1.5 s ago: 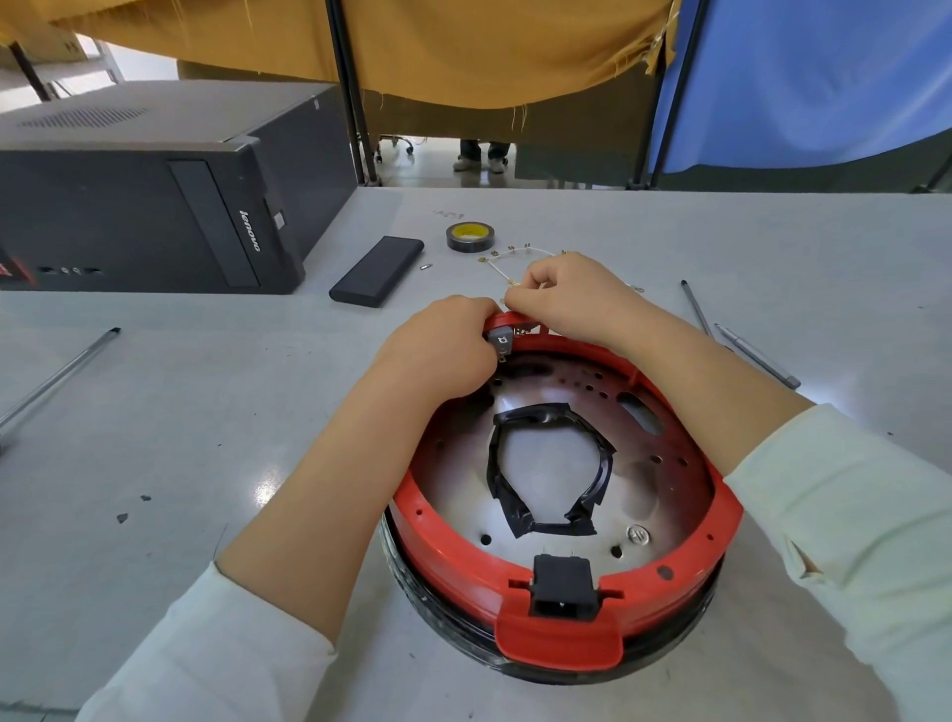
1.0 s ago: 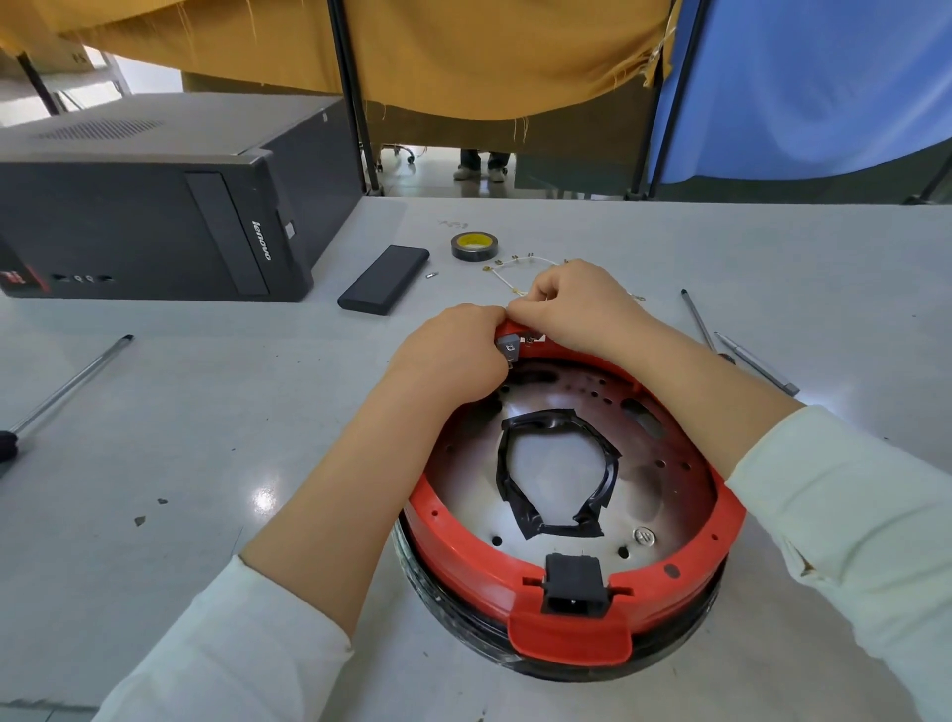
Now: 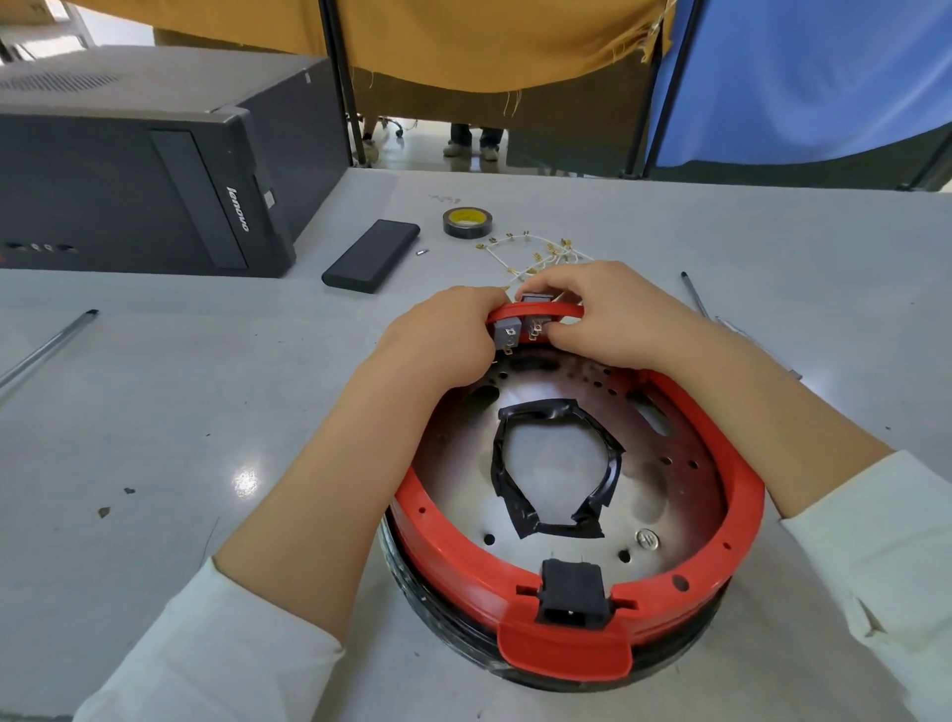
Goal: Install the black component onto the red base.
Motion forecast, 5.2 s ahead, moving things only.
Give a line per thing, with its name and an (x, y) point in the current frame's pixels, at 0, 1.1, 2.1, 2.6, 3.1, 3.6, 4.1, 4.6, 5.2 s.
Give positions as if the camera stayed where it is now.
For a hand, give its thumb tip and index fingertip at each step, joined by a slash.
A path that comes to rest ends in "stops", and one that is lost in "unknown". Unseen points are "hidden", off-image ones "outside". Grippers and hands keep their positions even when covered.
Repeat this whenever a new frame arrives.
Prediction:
round red cooker base: (570, 488) (565, 487) (562, 485) (560, 484) (561, 483) (562, 487) (557, 482) (548, 474) (548, 474)
left hand: (472, 332)/(509, 316) (467, 334)/(506, 315) (465, 333)/(500, 316) (469, 329)/(488, 306) (471, 331)/(487, 316) (468, 332)/(494, 316) (472, 336)/(490, 304) (488, 336)/(503, 298) (479, 331)/(503, 315)

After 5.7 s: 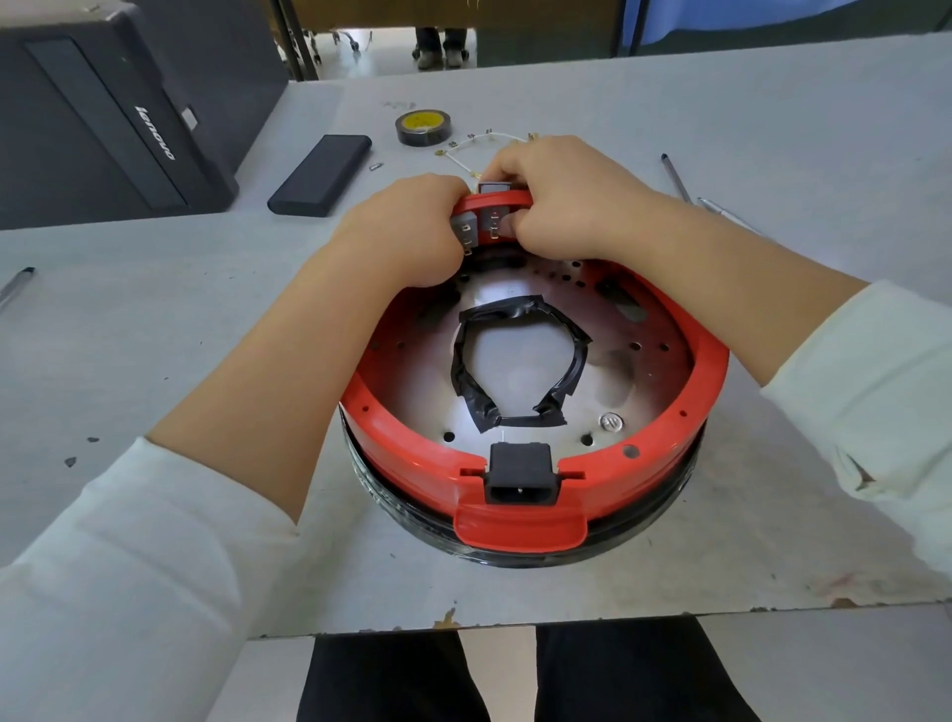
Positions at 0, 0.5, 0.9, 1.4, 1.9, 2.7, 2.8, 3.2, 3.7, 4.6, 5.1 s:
left hand: (435, 236)/(465, 217) (437, 239)/(458, 201) (438, 235)/(463, 206) (437, 235)/(464, 208) (441, 237)/(469, 215) (442, 237)/(471, 214) (441, 237)/(465, 219) (439, 239)/(466, 219) (469, 251)/(497, 199) (518, 235)/(478, 222) (500, 229)/(469, 221)
right hand: (511, 225)/(475, 195) (512, 222)/(471, 193) (513, 222)/(475, 193) (510, 222)/(475, 196) (500, 224)/(472, 189) (508, 225)/(471, 191) (508, 229)/(473, 195) (511, 232)/(471, 197) (513, 240)/(508, 216) (531, 245)/(533, 243) (560, 200)/(568, 198)

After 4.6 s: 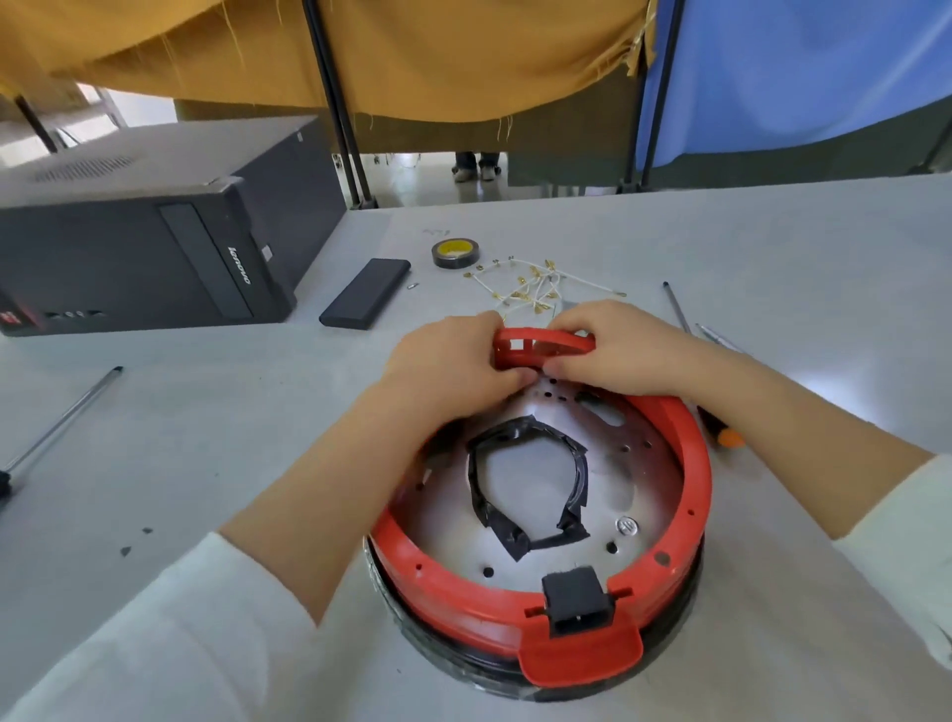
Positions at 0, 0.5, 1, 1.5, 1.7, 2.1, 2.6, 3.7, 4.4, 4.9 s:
small dark rocker switch: hidden (567, 308) (521, 278) (499, 320) (497, 323) (505, 335) stops
left hand: (529, 360)/(495, 347) (514, 353)/(487, 345) (521, 349)/(489, 308) (517, 362)/(502, 317) (521, 365)/(505, 316) (514, 364)/(499, 338) (519, 359)/(489, 351) (507, 361)/(488, 347) stops
right hand: (540, 368)/(543, 365) (570, 322)/(577, 321) (483, 289)/(516, 269) (496, 306)/(501, 307) (487, 313)/(495, 314) (481, 308)/(498, 323) (516, 332)/(487, 323) (516, 341)/(494, 317) stops

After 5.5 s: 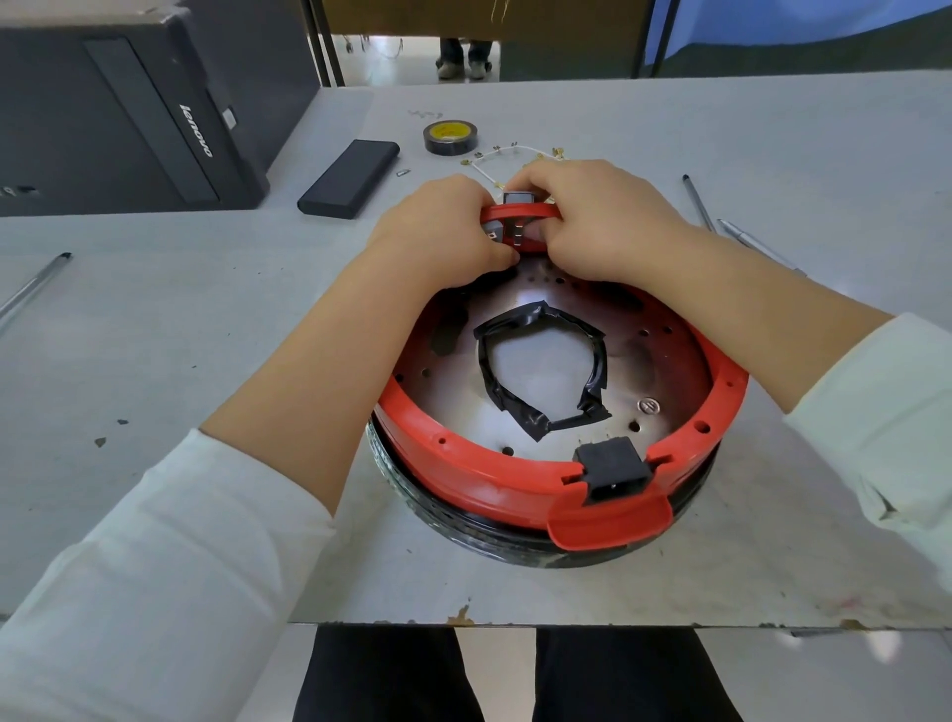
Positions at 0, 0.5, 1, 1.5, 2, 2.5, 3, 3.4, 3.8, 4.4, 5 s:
small dark rocker switch: (518, 217) (517, 224) (518, 224) (519, 229) stops
left hand: (514, 251)/(490, 239) (513, 247)/(485, 235) (514, 249)/(486, 233) (511, 250)/(490, 236) (516, 248)/(496, 232) (514, 248)/(494, 231) (510, 249)/(493, 236) (532, 264)/(503, 242) (532, 261)/(491, 245) (538, 274)/(503, 238) (541, 253)/(522, 214)
right hand: (531, 226)/(503, 198) (529, 232)/(500, 203) (531, 231)/(502, 199) (531, 231)/(499, 198) (527, 229)/(499, 196) (535, 231)/(503, 199) (529, 236)/(502, 201) (530, 235)/(503, 200) (529, 235)/(503, 199) (527, 239)/(505, 193) (558, 195)/(540, 171)

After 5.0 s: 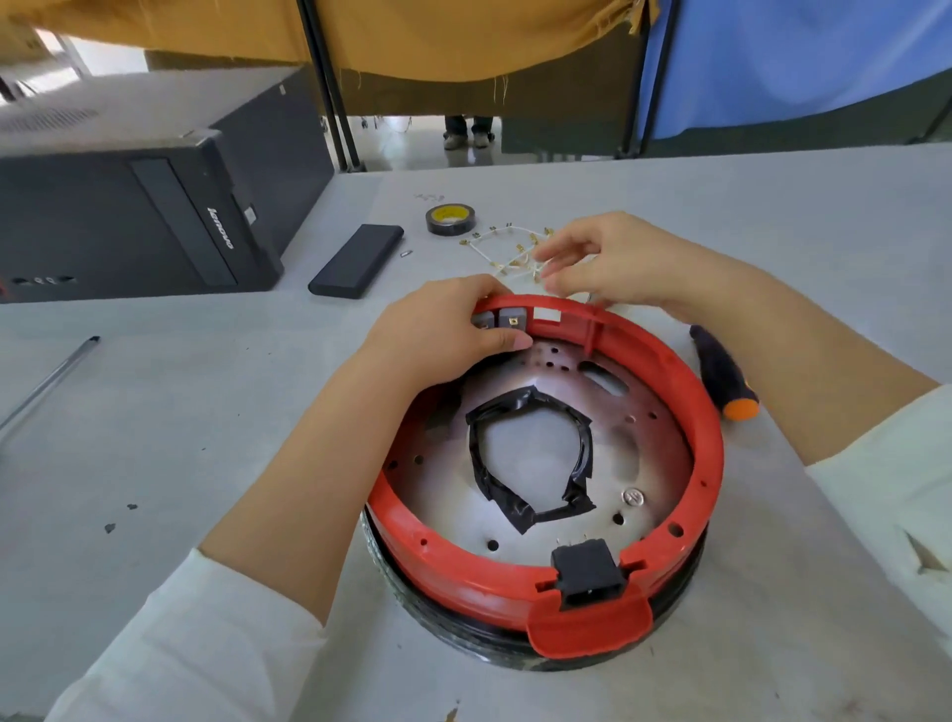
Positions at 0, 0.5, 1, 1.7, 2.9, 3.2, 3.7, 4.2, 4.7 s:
small dark rocker switch: (512, 319) (511, 319) (504, 315) (491, 323) stops
small dark rocker switch: hidden (592, 282) (564, 237) (519, 313) (523, 315) (524, 314) (525, 301) stops
left hand: (529, 337)/(512, 299) (529, 331)/(508, 306) (522, 324)/(489, 306) (519, 333)/(493, 303) (522, 334)/(488, 328) stops
right hand: (544, 284)/(528, 262) (580, 296)/(592, 280) (530, 228)/(556, 231) (488, 286)/(509, 300) (534, 324)/(495, 302) (524, 324)/(503, 286) (537, 312)/(510, 281) (540, 324)/(509, 274) (538, 324)/(506, 258)

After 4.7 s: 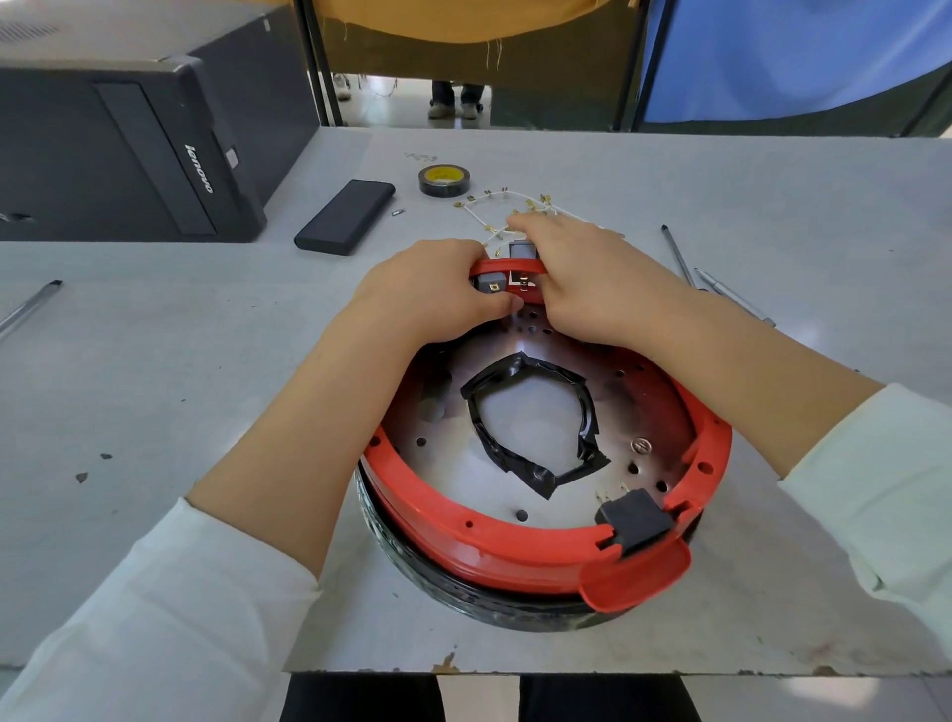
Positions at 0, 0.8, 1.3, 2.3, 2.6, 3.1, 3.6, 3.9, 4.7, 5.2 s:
small dark rocker switch: (522, 258) (524, 264) (523, 261) (522, 265) (523, 268) (523, 273) (524, 273) (524, 274) (524, 284) (525, 285)
left hand: (518, 291)/(485, 286) (523, 292)/(486, 288) (521, 294)/(488, 288) (520, 295)/(487, 287) (521, 295)/(487, 286) (522, 295)/(486, 287) (522, 295)/(486, 287) (522, 296)/(487, 287) (524, 309)/(489, 292) (532, 312)/(487, 296)
right hand: (537, 286)/(507, 217) (533, 285)/(504, 246) (541, 285)/(507, 241) (532, 284)/(503, 243) (534, 288)/(506, 245) (531, 286)/(505, 253) (527, 281)/(507, 243) (538, 283)/(510, 244) (525, 291)/(509, 261) (529, 292)/(507, 266)

